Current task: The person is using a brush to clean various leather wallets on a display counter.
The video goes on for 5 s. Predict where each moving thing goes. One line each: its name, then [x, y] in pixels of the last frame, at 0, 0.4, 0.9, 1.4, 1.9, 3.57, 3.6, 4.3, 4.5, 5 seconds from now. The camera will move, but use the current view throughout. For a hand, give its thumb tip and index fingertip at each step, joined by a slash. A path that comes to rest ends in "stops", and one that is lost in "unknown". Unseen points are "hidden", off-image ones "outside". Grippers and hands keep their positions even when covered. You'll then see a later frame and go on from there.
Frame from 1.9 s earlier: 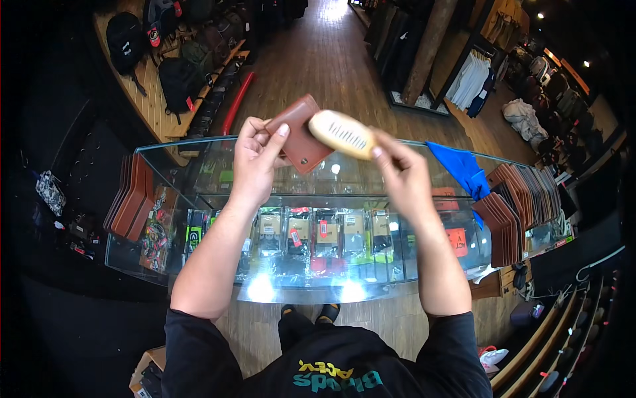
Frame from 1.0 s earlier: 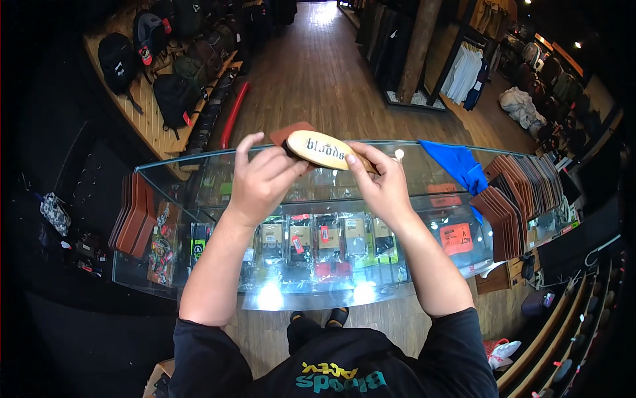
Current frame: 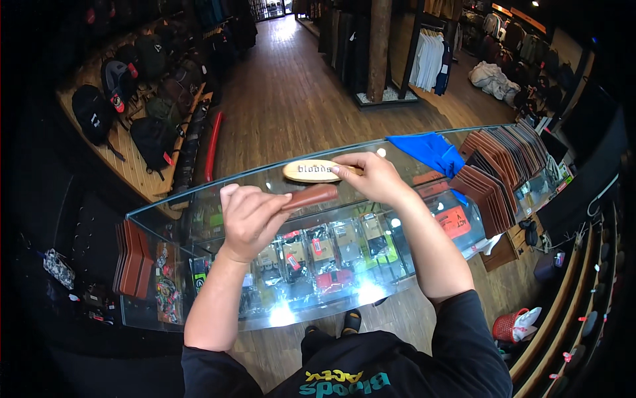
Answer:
wooden brush with black bristles: [317, 171] [301, 148] [302, 147] [373, 126] [258, 267] [478, 236] [485, 234] [468, 247] [475, 239] [468, 224]
reddish-brown leather wallet with emblem: [309, 197] [266, 173] [257, 164] [314, 193] [246, 215] [448, 274] [454, 268] [474, 200] stops
blue cloth: [431, 151] [431, 151] [431, 151] [431, 151] [431, 151] [431, 151] [431, 151] [431, 151] [431, 151] [413, 168]
left hand: [287, 212]/[286, 197] [265, 185]/[257, 180] [245, 177]/[237, 171] [322, 219]/[296, 158] [230, 216]/[251, 201] [433, 280]/[443, 223] [441, 272]/[447, 215] [454, 208]/[466, 182] [427, 172]/[440, 147] [404, 187]/[398, 184]
right hand: [335, 169]/[337, 164] [324, 163]/[315, 142] [316, 170]/[316, 135] [341, 165]/[334, 164] [304, 269]/[275, 251] [462, 272]/[451, 252] [462, 272]/[457, 251] [474, 237]/[491, 229] [482, 235]/[503, 213] [479, 225]/[491, 207]

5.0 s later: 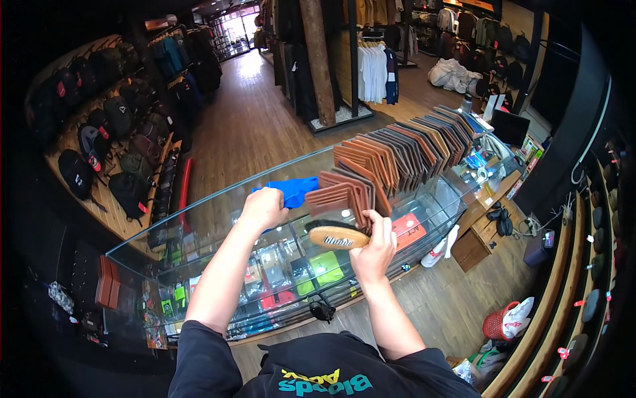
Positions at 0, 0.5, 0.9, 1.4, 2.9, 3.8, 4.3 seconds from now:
wooden brush with black bristles: [340, 237] [343, 235] [347, 235] [203, 280] [204, 223] [192, 221] [187, 223]
blue cloth: [290, 191] [254, 195] [236, 202] [215, 209] stops
tan leather wallet with dark stripe: [111, 283] [111, 283] [111, 283] [110, 290] [195, 244] [200, 255] [197, 260]
left hand: [282, 211]/[278, 209] [242, 203]/[237, 202] [257, 217]/[247, 211] [124, 278]/[114, 272] [185, 232]/[182, 219] [181, 233]/[182, 219] [176, 233]/[178, 224]
right hand: [361, 235]/[366, 214] [358, 232]/[366, 211] [360, 240]/[372, 211] [210, 285]/[202, 273] [197, 236]/[208, 210] [198, 233]/[193, 210] [196, 232]/[186, 212]

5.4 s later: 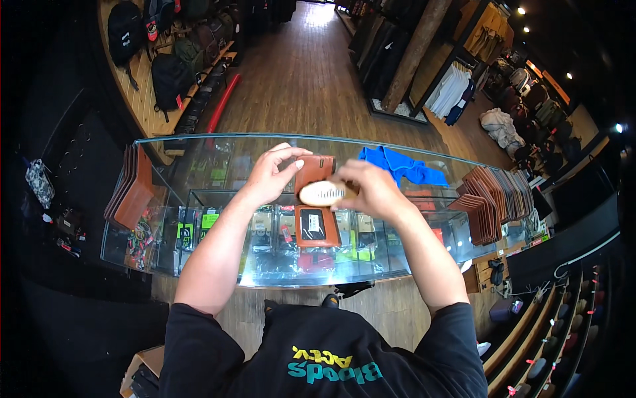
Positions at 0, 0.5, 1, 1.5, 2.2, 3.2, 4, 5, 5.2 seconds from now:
wooden brush with black bristles: [328, 193] [320, 183] [347, 174] [374, 181] [321, 197] [339, 202] [333, 216] [339, 194] [335, 217]
tan leather wallet with dark stripe: [316, 202] [316, 201] [310, 189] [310, 192] [310, 188] [314, 190] stops
left hand: [302, 163]/[309, 154] [301, 163]/[310, 155] [294, 153]/[303, 146] [295, 156]/[304, 147] [292, 155]/[300, 146] [294, 160]/[302, 151] stops
right hand: [340, 203]/[340, 178] [331, 198]/[327, 169] [349, 192]/[356, 161] [376, 195]/[379, 172] [318, 211]/[328, 186] [341, 217]/[352, 194] [331, 231]/[342, 210] [337, 212]/[349, 191] [338, 236]/[338, 208]

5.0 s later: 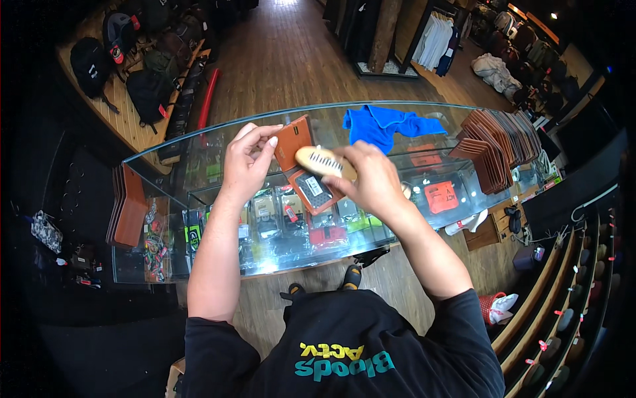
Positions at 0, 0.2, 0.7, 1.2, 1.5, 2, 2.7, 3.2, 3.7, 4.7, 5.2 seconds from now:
wooden brush with black bristles: [326, 164] [324, 189] [322, 237] [350, 168] [353, 165] [352, 165] [323, 129] [318, 132] [341, 175] [345, 155] [311, 245]
tan leather wallet with dark stripe: [303, 166] [303, 169] [304, 170] [303, 169] [304, 171] [305, 171] [297, 175] [293, 174] [265, 154] [305, 198] [300, 180]
left hand: [274, 140]/[280, 129] [274, 142]/[282, 132] [275, 141]/[281, 130] [275, 141]/[282, 130] [274, 139]/[280, 127] [306, 164]/[273, 115] [301, 141]/[276, 114] [294, 137]/[263, 108] [246, 121]/[225, 110] [316, 166]/[310, 125] [302, 149]/[290, 111]
right hand: [328, 183]/[336, 158] [332, 208]/[326, 179] [330, 247]/[314, 221] [344, 184]/[364, 165] [352, 176]/[363, 156] [356, 178]/[350, 159] [325, 159]/[335, 125] [323, 165]/[330, 129] [353, 211]/[357, 172] [377, 184]/[365, 167] [357, 251]/[327, 248]

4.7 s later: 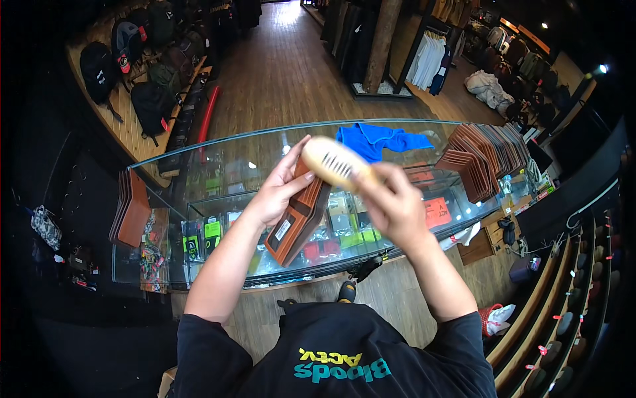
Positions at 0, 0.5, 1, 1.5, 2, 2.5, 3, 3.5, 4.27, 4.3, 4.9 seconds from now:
wooden brush with black bristles: [338, 165] [306, 250] [326, 219] [332, 207] [328, 201] [336, 154] [335, 162] [306, 143] [304, 201] [302, 210] [295, 241]
tan leather wallet with dark stripe: [301, 206] [297, 189] [288, 194] [287, 192] [282, 183] [287, 187] [267, 175] [280, 187] [287, 170] [284, 167] [281, 177]
left hand: [312, 176]/[307, 139] [299, 160]/[290, 127] [292, 158]/[287, 128] [293, 157]/[282, 122] [280, 148]/[263, 120] [291, 153]/[271, 118] [260, 143]/[244, 121] [267, 145]/[305, 145] [269, 145]/[278, 138] [265, 141]/[275, 136] [262, 144]/[273, 140]
right hand: [367, 192]/[355, 176] [349, 256]/[321, 252] [360, 235]/[338, 224] [361, 225]/[343, 213] [354, 226]/[342, 203] [357, 184]/[350, 155] [347, 189]/[347, 160] [321, 175]/[322, 138] [335, 212]/[316, 195] [333, 227]/[309, 213] [321, 239]/[304, 230]

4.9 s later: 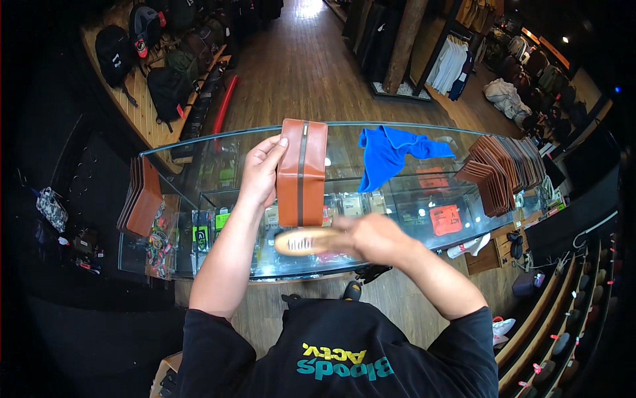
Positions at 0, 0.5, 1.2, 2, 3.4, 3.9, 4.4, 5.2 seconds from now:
wooden brush with black bristles: [311, 242] [320, 208] [352, 134] hidden [340, 153] [340, 153] [340, 153] [350, 144]
tan leather wallet with dark stripe: [301, 174] [299, 175] [299, 182] [347, 176] [478, 181] stops
leather wallet with dark brown interior: [145, 201] [145, 201] [145, 201] [145, 201] [145, 201] [142, 209] [198, 188] [299, 168]
left hand: [284, 139]/[294, 136] [286, 139]/[301, 139] [287, 142]/[302, 137] [312, 152]/[325, 136] [394, 179]/[399, 157] [149, 226]/[130, 214] [212, 233]/[203, 223] [280, 131]/[283, 126]
right hand: [338, 241]/[321, 231] [352, 216]/[336, 206] [359, 162]/[366, 135] [348, 217]/[349, 184] [420, 200]/[433, 182] [184, 225]/[182, 198] [212, 169]/[208, 169] [364, 162]/[368, 150]

